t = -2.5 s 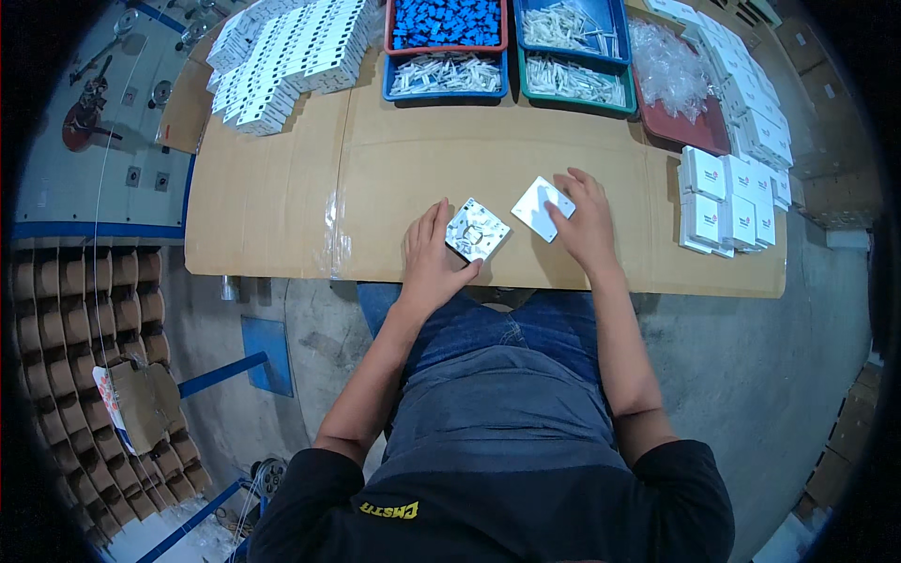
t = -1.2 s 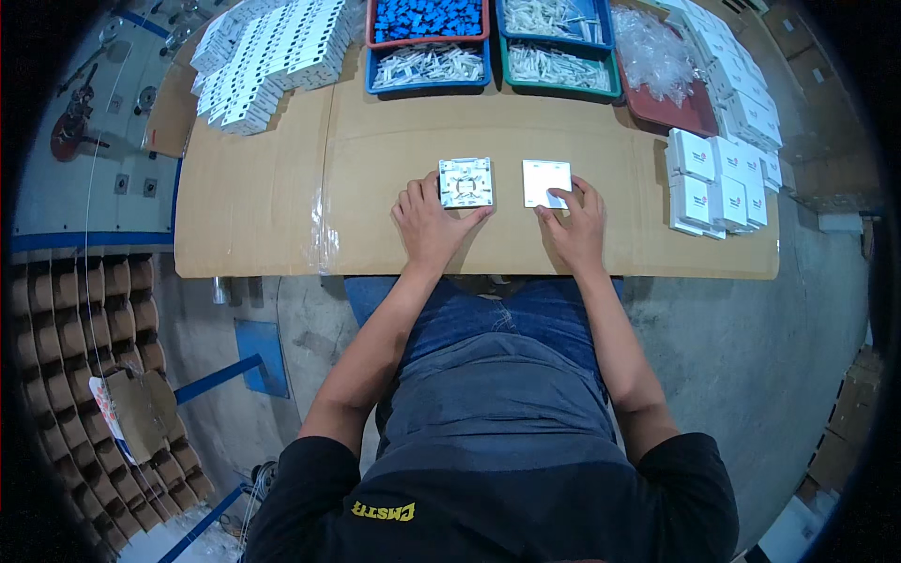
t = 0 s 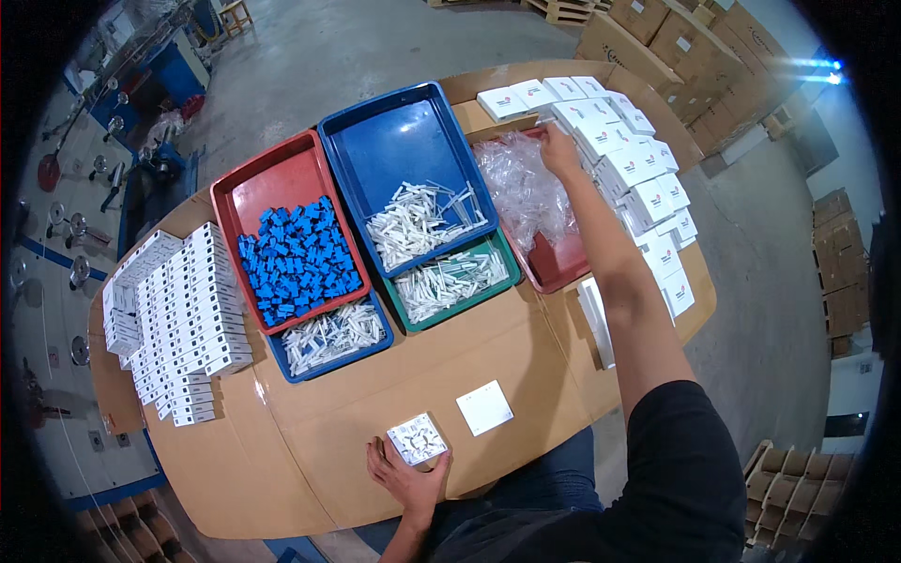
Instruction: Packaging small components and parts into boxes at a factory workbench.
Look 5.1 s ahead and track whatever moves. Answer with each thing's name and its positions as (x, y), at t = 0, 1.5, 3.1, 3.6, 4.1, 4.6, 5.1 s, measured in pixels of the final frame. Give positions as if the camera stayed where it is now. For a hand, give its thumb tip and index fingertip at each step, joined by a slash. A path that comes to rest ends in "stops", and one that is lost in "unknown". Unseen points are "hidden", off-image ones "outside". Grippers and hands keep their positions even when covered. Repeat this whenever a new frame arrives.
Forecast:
small clear plastic bag: hidden (553, 118) (448, 477) (438, 483) (437, 480) (439, 480) (444, 483)
left hand: (442, 456)/(384, 438) (441, 455)/(378, 439) (434, 485)/(445, 478) (419, 487)/(435, 480) (419, 484)/(424, 479) (440, 483)/(438, 477) (451, 493)/(447, 486)
right hand: (544, 138)/(541, 132) (567, 114)/(567, 114) (468, 475)/(461, 468) (456, 476)/(447, 473) (453, 472)/(447, 468) (449, 482)/(445, 473) (458, 475)/(454, 469)

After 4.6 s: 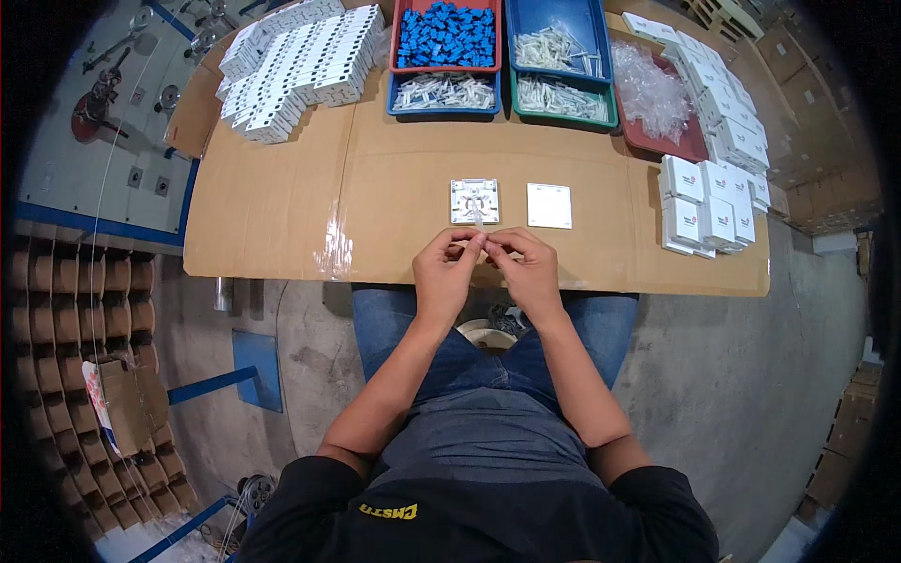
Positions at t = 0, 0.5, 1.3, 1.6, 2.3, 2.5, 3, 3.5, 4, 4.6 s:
small clear plastic bag: (480, 238) (486, 236) (473, 243) (471, 247) (469, 261) (468, 258) (486, 263) (491, 261) (422, 230) (438, 262)
left hand: (479, 238)/(479, 235) (487, 250)/(484, 246) (452, 233)/(462, 233) (460, 236)/(468, 238) (479, 272)/(478, 236) (476, 271)/(475, 239) (500, 286)/(491, 237) (502, 282)/(492, 236) (410, 215)/(433, 209) (427, 245)/(447, 240)
right hand: (489, 244)/(488, 237) (504, 234)/(503, 224) (487, 245)/(484, 239) (489, 246)/(481, 247) (484, 256)/(489, 259) (489, 247)/(488, 247) (501, 240)/(477, 246) (501, 244)/(479, 247) (542, 176)/(536, 178) (556, 94)/(551, 92)

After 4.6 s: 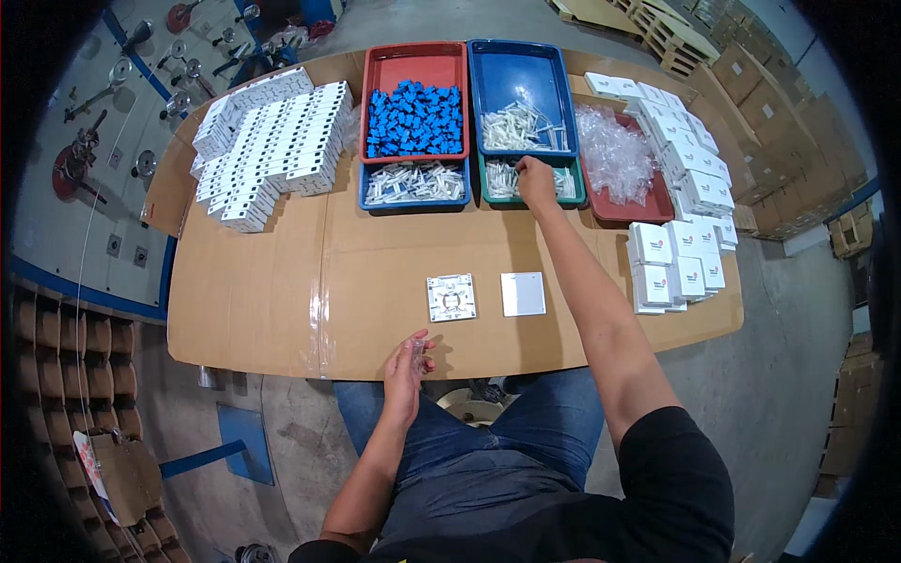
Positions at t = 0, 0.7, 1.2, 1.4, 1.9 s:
small clear plastic bag: (418, 355) (418, 340) (441, 308) (445, 311) (447, 316)
small white fastener: hidden hidden (467, 259) (454, 292) (451, 306)
left hand: (406, 341)/(425, 332) (406, 326)/(424, 312) (416, 294)/(448, 284) (423, 296)/(456, 291) (421, 301)/(457, 292)
right hand: (520, 169)/(515, 167) (508, 177)/(513, 174) (472, 252)/(468, 242) (458, 288)/(453, 282) (454, 293)/(447, 289)

